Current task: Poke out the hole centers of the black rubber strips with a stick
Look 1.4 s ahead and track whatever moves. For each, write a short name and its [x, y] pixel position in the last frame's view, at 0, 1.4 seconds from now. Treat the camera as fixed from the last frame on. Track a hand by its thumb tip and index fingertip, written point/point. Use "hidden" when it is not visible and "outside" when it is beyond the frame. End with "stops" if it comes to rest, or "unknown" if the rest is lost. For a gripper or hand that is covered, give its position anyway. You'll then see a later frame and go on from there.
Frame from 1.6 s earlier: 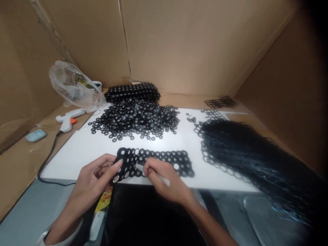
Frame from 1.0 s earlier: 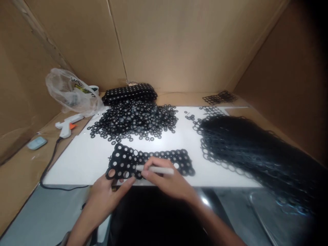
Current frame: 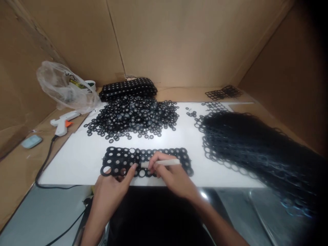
white poking stick: [160, 163] [168, 161]
right hand: [156, 164]/[149, 171] [163, 161]/[159, 169]

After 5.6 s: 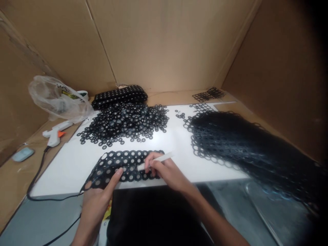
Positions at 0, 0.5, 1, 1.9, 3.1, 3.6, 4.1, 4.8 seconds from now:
black perforated rubber strip: [127, 166] [125, 166] [123, 166] [120, 166] [117, 167] [114, 169] [114, 172] [113, 177]
right hand: [151, 163]/[147, 169] [152, 163]/[148, 169] [143, 166]/[136, 174] [152, 163]/[148, 169] [150, 164]/[147, 175] [151, 165]/[149, 171] [151, 164]/[150, 171] [150, 164]/[149, 174]

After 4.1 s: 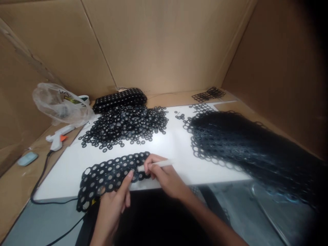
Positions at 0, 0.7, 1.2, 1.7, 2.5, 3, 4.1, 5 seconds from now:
black perforated rubber strip: [114, 175] [113, 180] hidden hidden [114, 182] [114, 182] [118, 180] [119, 184]
white poking stick: [155, 165] [155, 167] [153, 174] [163, 170] [171, 166] [170, 168] [166, 174] [177, 168]
right hand: [150, 166]/[148, 174] [148, 167]/[148, 177] [144, 172]/[142, 183] [156, 170]/[154, 180] [164, 164]/[161, 174] [162, 167]/[161, 177] [158, 171]/[156, 182] [169, 166]/[171, 176]

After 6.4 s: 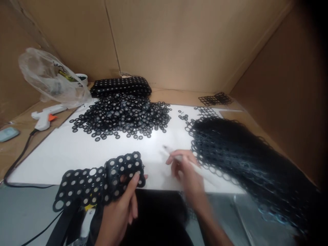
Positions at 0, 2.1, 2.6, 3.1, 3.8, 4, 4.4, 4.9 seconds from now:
black perforated rubber strip: [104, 180] [154, 164] [155, 165] [154, 164] [153, 164] [153, 164] [148, 163] [143, 164]
white poking stick: [191, 165] hidden hidden hidden [145, 175] [145, 176] [148, 176] [151, 176]
left hand: [140, 177]/[137, 203] [113, 176]/[108, 171] [111, 175]/[108, 172] [117, 171]/[114, 172] [117, 174]/[113, 179] [117, 174]/[113, 178] [112, 176]/[105, 177] [109, 173]/[101, 176]

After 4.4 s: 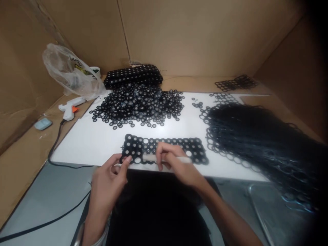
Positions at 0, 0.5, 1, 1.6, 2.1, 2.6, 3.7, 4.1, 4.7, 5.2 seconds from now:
black perforated rubber strip: [163, 148] [159, 149] [158, 149] [159, 148] [159, 150] [157, 151] [154, 151] stops
white poking stick: [167, 159] [169, 158] [173, 157] [165, 163] [167, 163] [179, 160] [188, 155] [189, 159] [184, 160] [195, 158]
left hand: [132, 158]/[125, 160] [130, 154]/[123, 158] [127, 154]/[120, 159] [129, 154]/[121, 158] [146, 157]/[139, 179] [146, 156]/[139, 181] unknown
right hand: [163, 157]/[160, 166] [166, 156]/[165, 165] [169, 154]/[169, 161] [162, 158]/[159, 168] [162, 160]/[160, 168] [166, 148]/[173, 168] [177, 143]/[177, 162] [180, 144]/[181, 169] [176, 147]/[177, 169] [192, 137]/[189, 166]

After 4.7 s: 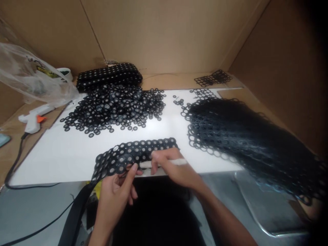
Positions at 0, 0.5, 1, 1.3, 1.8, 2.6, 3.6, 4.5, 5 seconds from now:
white poking stick: [162, 163] [172, 160] [165, 164] [174, 160] [175, 159] [176, 159] [182, 166] [179, 168] [185, 166]
left hand: [139, 167]/[138, 172] [148, 162]/[145, 172] [144, 164]/[142, 172] [146, 162]/[143, 169] [148, 162]/[146, 169] [155, 159]/[153, 170] [151, 167]/[147, 174] [150, 169]/[148, 176] [144, 166]/[144, 174]
right hand: [152, 151]/[156, 173] [167, 138]/[168, 168] [156, 148]/[161, 173] [168, 140]/[171, 170] [168, 139]/[169, 167] [175, 137]/[172, 167] [173, 148]/[176, 175] [169, 153]/[173, 179] [180, 146]/[181, 174]

